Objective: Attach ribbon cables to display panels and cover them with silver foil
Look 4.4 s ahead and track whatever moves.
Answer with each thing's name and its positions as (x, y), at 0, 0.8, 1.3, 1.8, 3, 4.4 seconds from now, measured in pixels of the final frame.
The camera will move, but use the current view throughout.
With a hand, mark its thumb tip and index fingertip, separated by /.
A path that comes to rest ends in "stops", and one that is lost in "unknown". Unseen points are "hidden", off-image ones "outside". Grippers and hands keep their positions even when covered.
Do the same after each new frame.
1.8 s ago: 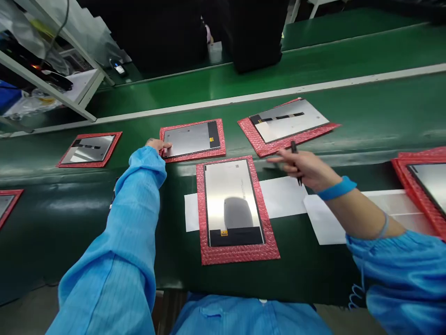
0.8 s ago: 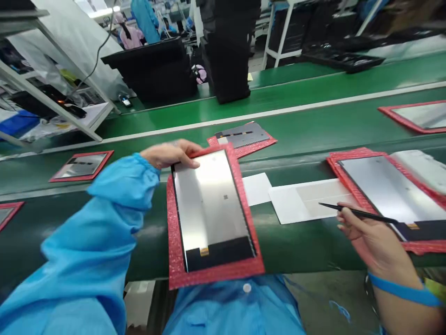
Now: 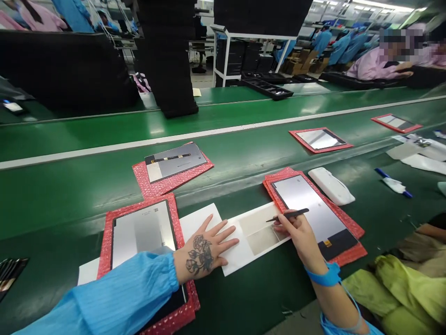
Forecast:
black tweezers: (289, 215) (280, 219) outside (194, 289) (212, 288) (210, 287)
silver foil patch: (263, 239) (263, 239) (197, 331) outside (152, 306) (156, 301)
left hand: (228, 263)/(236, 241) (217, 264)/(231, 243) (215, 258)/(227, 239) (115, 322)/(135, 296) (142, 311)/(141, 287) (145, 310)/(147, 295)
right hand: (279, 213)/(283, 213) (269, 216)/(273, 217) outside (171, 302)/(189, 284) (195, 289)/(205, 283) (192, 288)/(204, 282)

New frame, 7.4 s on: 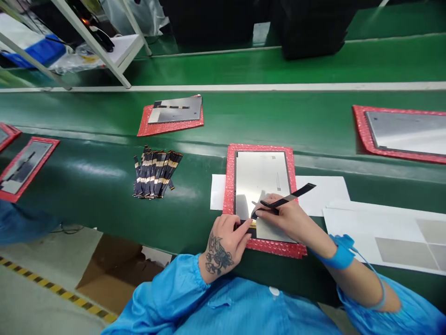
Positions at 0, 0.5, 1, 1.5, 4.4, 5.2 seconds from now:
display panel on red bubble wrap: (406, 133) (406, 133) (406, 133) (406, 133) hidden (255, 188)
black tweezers: (266, 207) (261, 212) (260, 213) (258, 215) hidden outside
black ribbon cable: (284, 200) (272, 206) (279, 212) (279, 216) (193, 102) (193, 102)
left hand: (245, 232)/(250, 220) (242, 233)/(252, 230) (242, 233)/(252, 230) (247, 235)/(254, 231) (203, 201)/(201, 201) (353, 265)/(361, 247)

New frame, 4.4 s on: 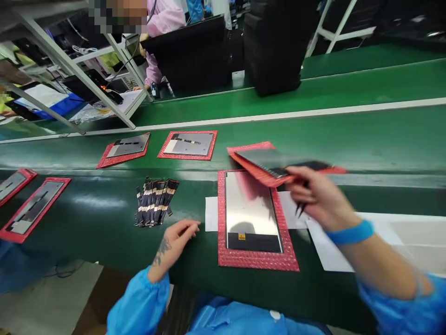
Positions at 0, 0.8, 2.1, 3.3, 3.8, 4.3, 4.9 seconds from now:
black tweezers: hidden outside outside outside outside outside (338, 264)
silver foil patch: (382, 259) (382, 259) (382, 259) (382, 259) (381, 264) (393, 273) (264, 241)
left hand: (197, 223)/(197, 223) (344, 275)/(349, 256) (361, 263)/(370, 241) (363, 259)/(373, 242) (346, 241)/(377, 243) (341, 222)/(349, 222) (248, 241)/(241, 242)

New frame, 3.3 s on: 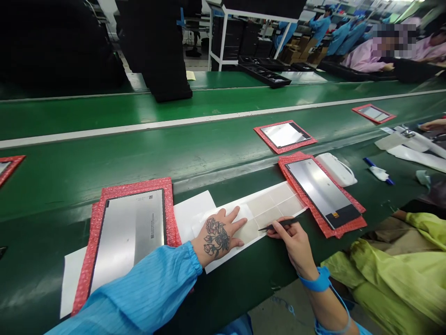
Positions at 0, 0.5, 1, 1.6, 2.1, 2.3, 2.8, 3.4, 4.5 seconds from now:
black tweezers: (279, 224) (287, 251) (310, 283) (181, 288) (195, 280) stops
silver foil patch: (247, 232) (245, 242) (232, 263) (123, 298) (148, 284) (146, 287) (147, 286) stops
left hand: (240, 239)/(245, 220) (230, 229)/(247, 220) (210, 221)/(218, 217) (83, 319)/(99, 310) (122, 296)/(123, 280) (119, 299)/(122, 282) (125, 297)/(124, 283) (121, 298)/(123, 283) (126, 296)/(128, 294)
right hand: (273, 221)/(276, 221) (268, 252)/(272, 247) (289, 282)/(294, 267) (160, 292)/(181, 275) (178, 281)/(192, 273) (174, 282)/(187, 276) stops

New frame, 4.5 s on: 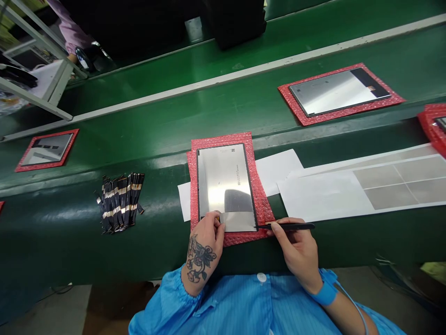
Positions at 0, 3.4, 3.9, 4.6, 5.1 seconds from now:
black tweezers: (286, 226) hidden (229, 210) stops
black ribbon cable: (47, 147) hidden (223, 188) stops
left hand: (221, 223)/(222, 222) (214, 231)/(219, 226) (214, 232)/(221, 227) stops

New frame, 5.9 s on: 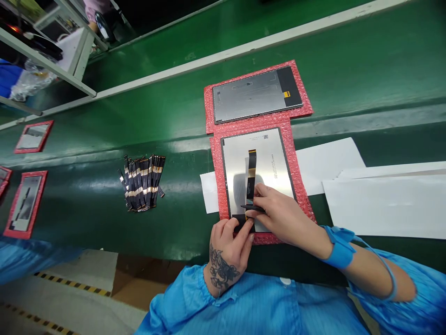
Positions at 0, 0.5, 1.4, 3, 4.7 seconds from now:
display panel on red bubble wrap: (256, 95) (256, 95) (256, 95) hidden (255, 170)
black tweezers: (254, 207) (319, 216) (334, 202) outside outside
silver foil patch: (263, 226) (263, 226) (278, 225) hidden hidden
white backing sheet of foil patches: (387, 204) (387, 204) (387, 204) (387, 204) (416, 223)
left hand: (245, 232)/(251, 219) (233, 229)/(229, 210) (233, 227)/(236, 217) unknown
right hand: (250, 207)/(249, 212) (306, 207)/(302, 203) (298, 193)/(297, 202) outside outside

